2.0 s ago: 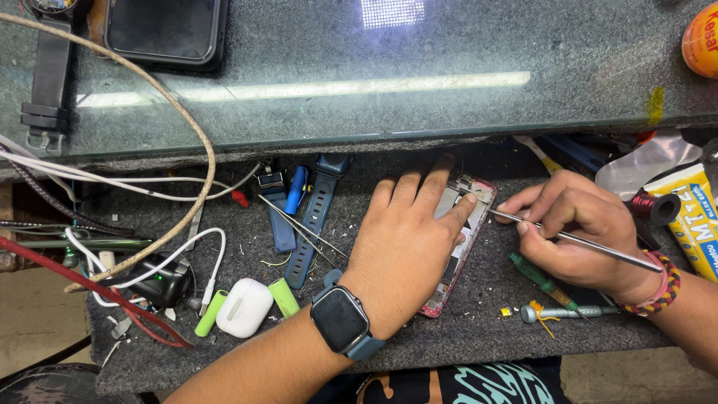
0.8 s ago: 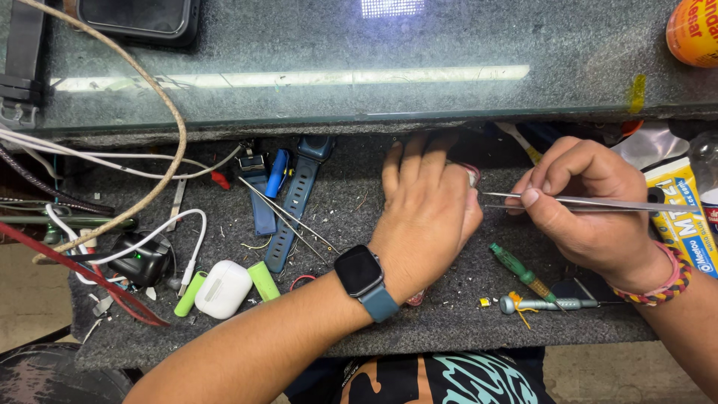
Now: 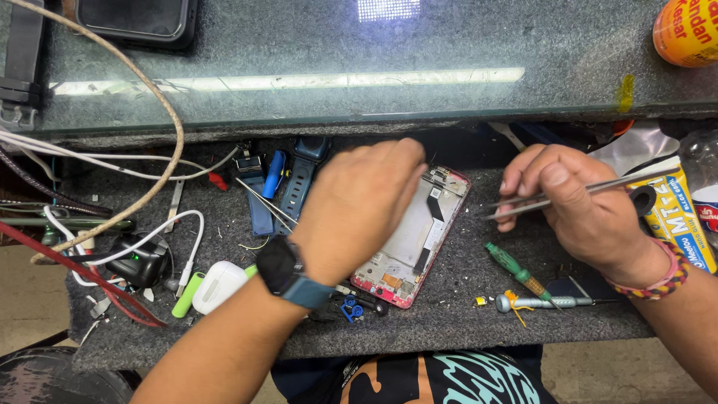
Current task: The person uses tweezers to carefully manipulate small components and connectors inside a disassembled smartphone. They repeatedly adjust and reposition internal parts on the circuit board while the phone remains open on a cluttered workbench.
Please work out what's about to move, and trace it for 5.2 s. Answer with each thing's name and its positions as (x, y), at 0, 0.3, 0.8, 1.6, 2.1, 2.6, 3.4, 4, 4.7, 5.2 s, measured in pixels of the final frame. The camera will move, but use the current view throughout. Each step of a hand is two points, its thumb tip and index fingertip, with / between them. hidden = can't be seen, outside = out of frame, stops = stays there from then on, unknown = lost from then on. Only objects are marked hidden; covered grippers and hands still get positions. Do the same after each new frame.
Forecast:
metal tweezers: (581, 191) (565, 195) (545, 220) (547, 225) (549, 228) (547, 231) (548, 235) (546, 235) (548, 232) (546, 225)
opened red smartphone: (411, 236) (411, 236) (418, 224) (418, 218) stops
left hand: (419, 174)/(409, 166) (404, 226)/(409, 202) (394, 271)/(431, 177) (402, 270)/(441, 172) (404, 270)/(440, 175) stops
right hand: (552, 174)/(529, 193) (507, 214)/(523, 205) (486, 223)/(504, 221) (485, 221)/(507, 218) (487, 221)/(512, 220) (488, 228)/(510, 224) (488, 228)/(510, 226) (488, 228)/(507, 228) (488, 227)/(510, 225) (487, 219)/(510, 217)

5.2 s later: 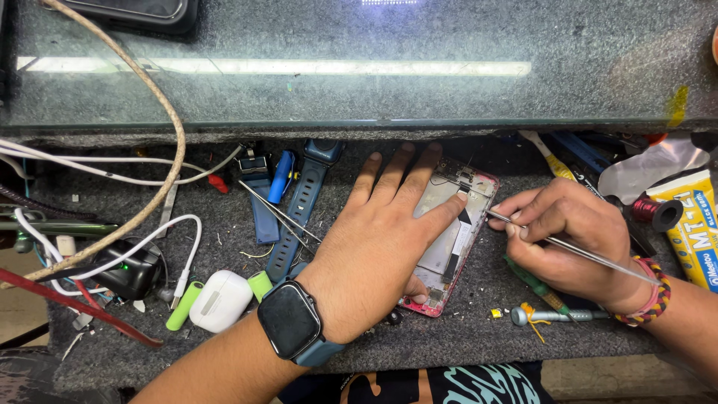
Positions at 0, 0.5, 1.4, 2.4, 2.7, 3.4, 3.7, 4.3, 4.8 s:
metal tweezers: (574, 249) (574, 257) (575, 249) (577, 249) (576, 245) (569, 267) (575, 248) (577, 252) (575, 254)
right hand: (508, 236)/(534, 237) (506, 246)/(534, 246) (510, 234)/(538, 239) (509, 237)/(537, 238) (512, 227)/(538, 230) (504, 254)/(527, 253) (505, 237)/(530, 239) (507, 238)/(533, 239) (506, 244)/(530, 247)

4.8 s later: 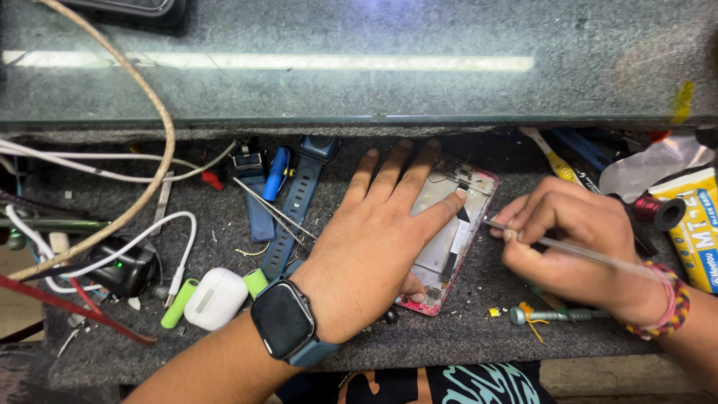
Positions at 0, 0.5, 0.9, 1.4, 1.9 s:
metal tweezers: (573, 250) (578, 242) (558, 274) (578, 181) (571, 198)
right hand: (504, 241)/(528, 243) (506, 233)/(530, 233) (491, 267)/(513, 263) (527, 203)/(523, 193) (517, 212)/(515, 212)

